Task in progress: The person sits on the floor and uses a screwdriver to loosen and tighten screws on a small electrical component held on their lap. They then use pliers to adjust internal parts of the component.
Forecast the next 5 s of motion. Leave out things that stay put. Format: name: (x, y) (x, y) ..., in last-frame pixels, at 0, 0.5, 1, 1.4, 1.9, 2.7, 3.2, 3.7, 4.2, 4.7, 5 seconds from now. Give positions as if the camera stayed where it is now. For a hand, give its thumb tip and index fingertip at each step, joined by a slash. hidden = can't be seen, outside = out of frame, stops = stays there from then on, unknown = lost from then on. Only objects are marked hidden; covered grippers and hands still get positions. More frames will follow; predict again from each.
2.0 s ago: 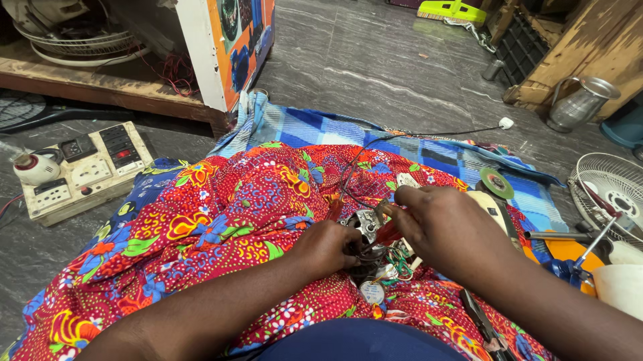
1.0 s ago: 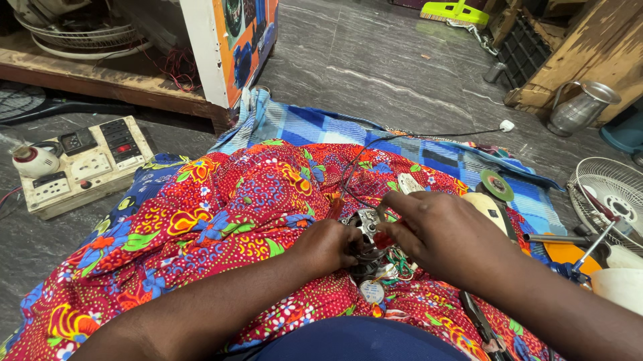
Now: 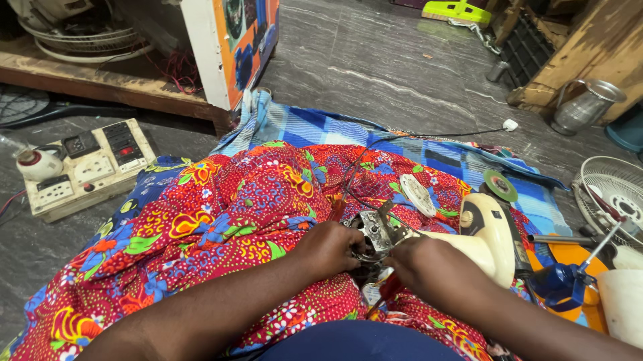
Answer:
red-handled screwdriver: (388, 284) (397, 238) (395, 237) (396, 236) (384, 245) (378, 244) (378, 242) (383, 239) (376, 240) (376, 241) (382, 237)
right hand: (386, 266)/(389, 263) (410, 239)/(409, 222) (424, 240)/(402, 224) (407, 235)/(411, 218) (390, 242)/(409, 237) (399, 259)/(390, 241) (392, 253)/(379, 239) (392, 251)/(392, 236) (379, 239)/(382, 228) (383, 246)/(379, 232) (382, 241)/(386, 227)

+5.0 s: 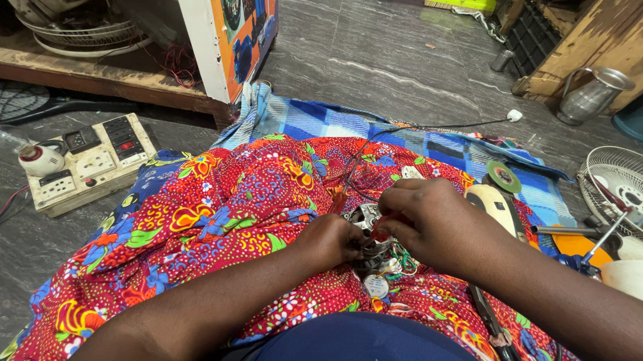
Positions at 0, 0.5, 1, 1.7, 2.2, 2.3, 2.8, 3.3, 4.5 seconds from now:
left hand: (358, 259)/(365, 244) (357, 258)/(359, 247) (358, 260)/(361, 247) (357, 260)/(364, 247) (364, 258)/(364, 250) (361, 259)/(359, 250) stops
right hand: (382, 232)/(385, 218) (359, 195)/(382, 217) (369, 182)/(375, 204) (408, 170)/(397, 202) (392, 195)/(385, 210) (381, 215)/(383, 228) (375, 194)/(400, 224) (378, 165)/(385, 208) (365, 178)/(362, 203)

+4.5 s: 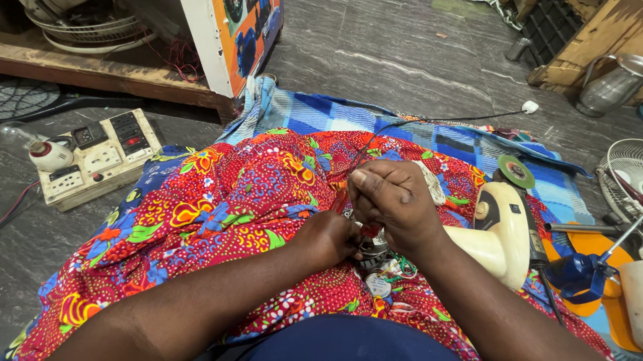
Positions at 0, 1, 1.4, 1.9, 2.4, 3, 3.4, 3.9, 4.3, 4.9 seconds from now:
red-handled screwdriver: (371, 230) (373, 228) (376, 229) (376, 229) (371, 234) (371, 234) (367, 234) (360, 231) (386, 238) (506, 177)
metal fan motor with wires and cream stand: (372, 249) (373, 248) (373, 249) (373, 249) (372, 250) (372, 251) (369, 250) (362, 247) (374, 244) (378, 229)
left hand: (359, 253)/(358, 249) (352, 244)/(358, 247) (350, 242)/(360, 244) (351, 242)/(361, 245) (349, 244)/(353, 244) (352, 244)/(357, 245) (350, 243)/(354, 243) (349, 245)/(352, 246) (360, 246)/(351, 236) (383, 256)/(386, 196)
right hand: (362, 174)/(359, 200) (372, 178)/(369, 205) (377, 186)/(375, 211) (378, 184)/(377, 209) (371, 198)/(370, 219) (371, 200)/(370, 221) (363, 180)/(359, 205) (366, 166)/(356, 187) (396, 185)/(389, 209) (597, 120)/(552, 138)

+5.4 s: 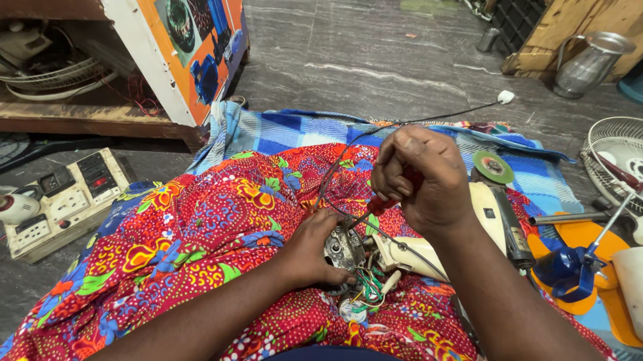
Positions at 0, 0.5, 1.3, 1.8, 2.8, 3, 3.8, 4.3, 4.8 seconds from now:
red-handled screwdriver: (380, 203) (364, 205) (367, 195) (363, 201) (372, 198) (372, 198) (396, 203) stops
right hand: (404, 138)/(388, 161) (372, 145)/(364, 171) (362, 148)/(360, 158) (365, 150)/(367, 165) (374, 208)/(377, 189) (379, 210)/(369, 202) (419, 210)/(407, 192) (430, 210)/(412, 196) (422, 209)/(418, 200)

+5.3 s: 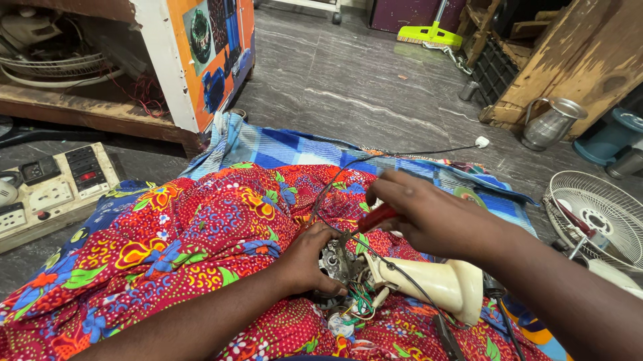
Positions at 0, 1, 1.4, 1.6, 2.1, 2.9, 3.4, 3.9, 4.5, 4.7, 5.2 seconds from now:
right hand: (393, 225)/(379, 210) (366, 199)/(373, 190) (371, 206)/(356, 172) (367, 199)/(376, 199) (370, 207)/(360, 198) (376, 206)/(380, 201) (378, 210)/(373, 203) (378, 209)/(369, 190) (382, 204)/(378, 193) (382, 201)/(382, 199) (380, 205)/(375, 194)

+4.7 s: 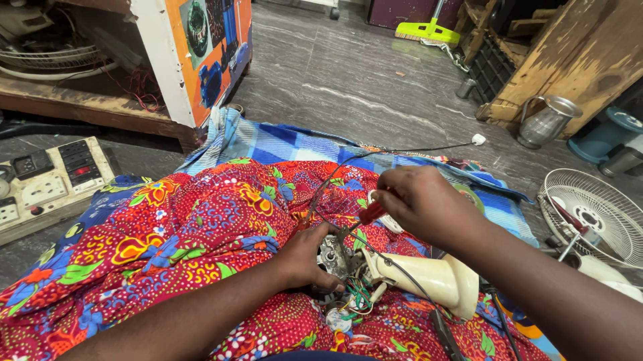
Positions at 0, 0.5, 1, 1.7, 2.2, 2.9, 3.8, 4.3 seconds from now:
red-handled screwdriver: (371, 213) (377, 208) (378, 210) (364, 227) (379, 207) (378, 207) (371, 207) (371, 207)
right hand: (381, 197)/(381, 195) (379, 201)/(374, 190) (389, 199)/(390, 190) (376, 219)/(383, 221) (396, 197)/(390, 188) (389, 195)/(395, 184) (373, 192)/(395, 185) (370, 194)/(394, 182)

